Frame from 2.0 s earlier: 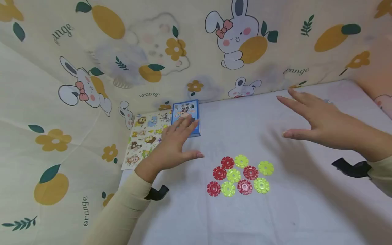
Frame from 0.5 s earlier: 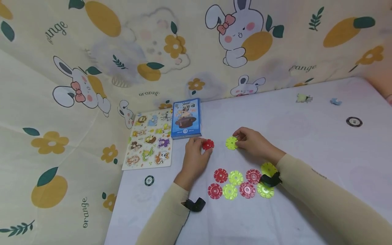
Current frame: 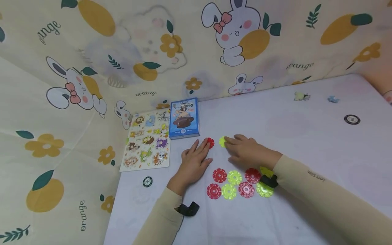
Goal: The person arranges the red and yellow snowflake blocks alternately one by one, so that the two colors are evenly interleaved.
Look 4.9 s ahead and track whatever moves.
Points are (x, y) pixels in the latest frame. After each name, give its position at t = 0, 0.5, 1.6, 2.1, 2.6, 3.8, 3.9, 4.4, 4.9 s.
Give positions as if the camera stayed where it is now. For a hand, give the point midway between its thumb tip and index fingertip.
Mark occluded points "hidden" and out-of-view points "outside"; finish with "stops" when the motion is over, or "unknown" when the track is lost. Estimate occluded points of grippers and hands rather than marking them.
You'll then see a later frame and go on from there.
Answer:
red snowflake block: (252, 176) (252, 176) (252, 176) (248, 168) (240, 139) (232, 138) stops
yellow snowflake block: (266, 171) (266, 171) (266, 171) (266, 171) (266, 171) (266, 171) (266, 171) (269, 173) (260, 147)
left hand: (214, 151) (214, 152) (225, 152) unknown
right hand: (230, 152) (224, 155) (256, 173) (252, 163) (246, 140) (245, 140) (253, 140) (272, 172) (263, 143)

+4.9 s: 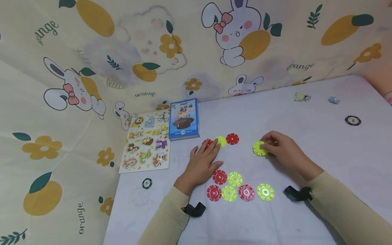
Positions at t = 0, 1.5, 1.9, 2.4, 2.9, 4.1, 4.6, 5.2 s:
yellow snowflake block: (260, 148) (245, 136) stops
red snowflake block: (246, 193) (246, 193) (246, 193) (248, 190) (266, 138) (259, 136) stops
yellow snowflake block: (265, 192) (265, 192) (265, 192) (265, 192) (265, 192) (265, 192) (274, 176) (280, 136)
right hand: (264, 144) (246, 149) (246, 171) (253, 183) (275, 135) (269, 177) (276, 171) (283, 139)

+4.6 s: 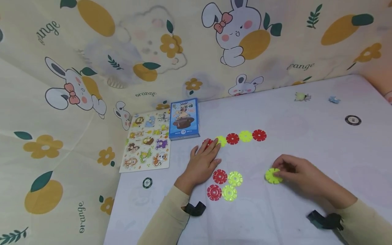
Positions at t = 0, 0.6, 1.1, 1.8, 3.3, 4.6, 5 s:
yellow snowflake block: (274, 176) (280, 135) (272, 132) stops
red snowflake block: (220, 177) (220, 177) (220, 177) (220, 177) (286, 129) stops
yellow snowflake block: (235, 179) (235, 179) (235, 179) (235, 179) (235, 179) (278, 149) (308, 126)
right hand: (276, 171) (283, 138) (271, 144) (225, 178) (285, 139) (282, 145) (312, 126)

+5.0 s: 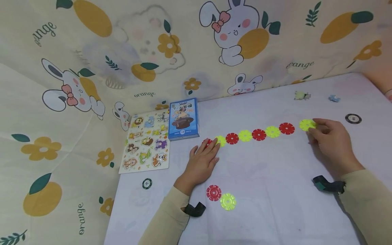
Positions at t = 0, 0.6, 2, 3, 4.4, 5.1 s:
red snowflake block: (213, 193) (213, 193) (213, 198) (318, 133) (316, 124) (317, 124)
right hand: (312, 125) (298, 136) (219, 198) (327, 129) (305, 134) (234, 201)

